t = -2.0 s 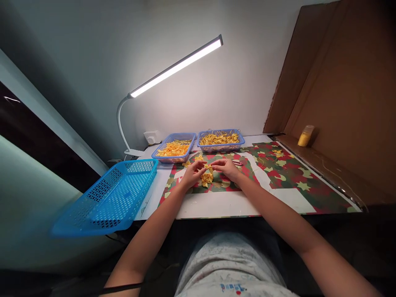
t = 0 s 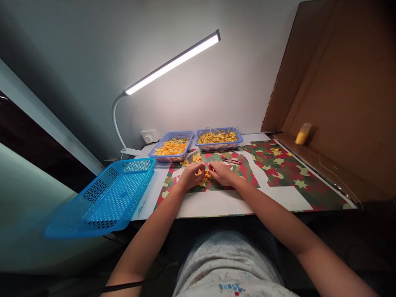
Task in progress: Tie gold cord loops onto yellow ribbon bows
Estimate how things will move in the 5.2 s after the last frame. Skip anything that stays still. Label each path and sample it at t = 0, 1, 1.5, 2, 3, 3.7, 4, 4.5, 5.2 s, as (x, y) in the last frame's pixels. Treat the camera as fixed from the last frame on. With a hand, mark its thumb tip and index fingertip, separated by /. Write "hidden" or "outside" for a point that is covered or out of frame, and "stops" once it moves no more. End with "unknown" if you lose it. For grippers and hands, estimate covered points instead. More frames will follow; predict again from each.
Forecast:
yellow ribbon bow: (185, 163) (185, 163) (186, 165) (198, 165) (205, 165) (208, 167) (208, 166) (203, 166) (205, 172)
left hand: (205, 172)/(204, 174) (206, 171)/(201, 175) (188, 165)/(186, 165) (198, 162)/(197, 166) (203, 167)/(202, 161) (203, 170)/(202, 173) (200, 168)/(200, 170) (204, 167)/(203, 164) (206, 173)/(204, 174)
right hand: (209, 171)/(209, 172) (210, 171)/(211, 175) (212, 170)/(209, 169) (206, 170)/(205, 167) (208, 164)/(208, 161) (212, 167)/(213, 167) (213, 167)/(214, 168) (206, 167)/(205, 168) (206, 170)/(208, 171)

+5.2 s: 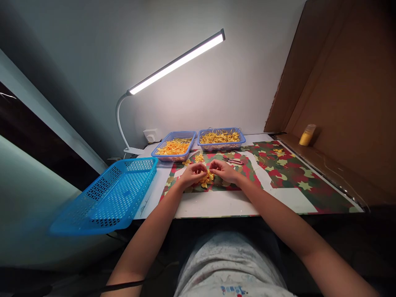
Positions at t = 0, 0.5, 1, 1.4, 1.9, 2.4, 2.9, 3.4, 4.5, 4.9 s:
yellow ribbon bow: (186, 163) (186, 163) (186, 163) (186, 163) (186, 163) (186, 163) (186, 162) (200, 164) (204, 172) (203, 172)
left hand: (208, 173)/(206, 174) (210, 174)/(205, 175) (209, 172)/(206, 174) (210, 172)/(205, 175) (209, 171)/(202, 176) (209, 170)/(202, 175) (186, 162)/(186, 163) (201, 161)/(200, 163) (206, 174)/(206, 175) (206, 175)/(205, 176)
right hand: (209, 170)/(210, 171) (211, 174)/(212, 175) (211, 171)/(214, 174) (210, 170)/(215, 174) (208, 170)/(213, 175) (208, 170)/(213, 173) (214, 165)/(214, 163) (207, 168)/(208, 165) (211, 170)/(211, 172) (212, 172)/(211, 170)

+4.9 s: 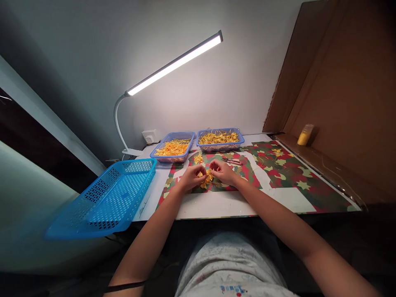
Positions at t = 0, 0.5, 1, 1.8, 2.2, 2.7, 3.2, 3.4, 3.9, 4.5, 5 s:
yellow ribbon bow: hidden hidden hidden hidden hidden (199, 159) (199, 159) (199, 159) (201, 158) (211, 166) (211, 164)
left hand: (206, 176)/(205, 177) (206, 176)/(204, 177) (205, 174)/(206, 176) (210, 173)/(205, 177) (209, 171)/(204, 176) (208, 170)/(203, 174) (200, 172)/(198, 174) (195, 167)/(197, 164) (198, 160)/(200, 161) (214, 169)/(210, 165) (211, 165)/(210, 164)
right hand: (211, 172)/(210, 170) (212, 175)/(210, 175) (212, 175)/(212, 175) (211, 174)/(214, 175) (211, 172)/(214, 173) (211, 171)/(215, 171) (214, 167)/(216, 169) (215, 168)/(216, 169) (215, 167)/(215, 169) (213, 163)/(215, 167) (212, 163)/(211, 164)

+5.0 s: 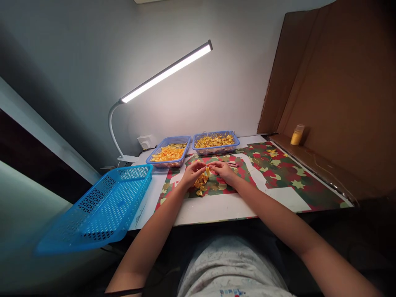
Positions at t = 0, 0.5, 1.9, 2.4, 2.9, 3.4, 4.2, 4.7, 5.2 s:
yellow ribbon bow: (207, 167) (209, 168) (205, 174) (205, 174) (208, 176) (209, 177) (204, 177) hidden hidden
yellow ribbon bow: hidden hidden (197, 163) (197, 163) (197, 163) (197, 163) (197, 164) (208, 162) (205, 168)
left hand: (207, 169)/(206, 167) (208, 170)/(207, 164) (207, 175)/(208, 173) (206, 175)/(207, 175) (206, 174)/(203, 178) (208, 173)/(202, 177) (201, 169)/(199, 167) (205, 169)/(207, 166) (207, 170)/(206, 166)
right hand: (208, 167)/(207, 167) (210, 164)/(208, 165) (210, 174)/(212, 176) (210, 175)/(213, 177) (210, 175)/(213, 176) (209, 172)/(212, 175) (213, 166)/(214, 164) (208, 165)/(211, 168) (205, 172)/(210, 175)

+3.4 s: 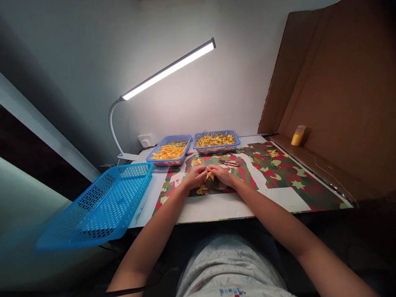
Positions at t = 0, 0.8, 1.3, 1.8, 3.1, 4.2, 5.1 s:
yellow ribbon bow: (197, 163) (197, 163) (209, 161) (206, 167) (206, 171) (203, 173) (208, 175)
left hand: (208, 172)/(203, 176) (201, 168)/(199, 166) (205, 168)/(207, 165) (207, 169)/(206, 165) (207, 168)/(205, 167) (205, 173)/(203, 174) (206, 173)/(203, 177)
right hand: (209, 171)/(212, 174) (213, 165)/(214, 163) (209, 164)/(212, 167) (206, 171)/(210, 174) (209, 171)/(209, 172) (209, 172)/(211, 174) (208, 174)/(209, 176)

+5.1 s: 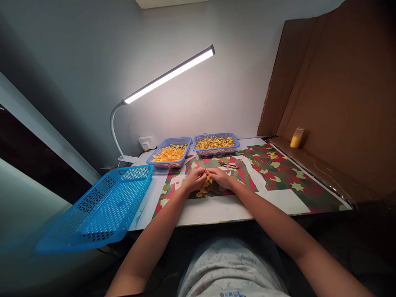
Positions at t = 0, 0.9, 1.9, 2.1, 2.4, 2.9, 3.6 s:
yellow ribbon bow: (208, 177) (198, 175) hidden hidden hidden hidden hidden
pile of looped yellow bows: (203, 189) (203, 189) (194, 171) (191, 168) stops
handful of yellow ribbon bows: hidden hidden hidden hidden hidden (176, 150) (214, 160)
left hand: (206, 175)/(203, 179) (200, 174)/(197, 177) (201, 163)/(202, 162) (191, 152)/(192, 148) (181, 155)/(181, 148) (181, 143)/(180, 140) (216, 158)/(213, 162)
right hand: (208, 176)/(209, 178) (212, 168)/(213, 169) (214, 166)/(216, 168) (214, 167)/(216, 169) (214, 167)/(215, 169) (214, 167)/(215, 170) (213, 166)/(216, 165)

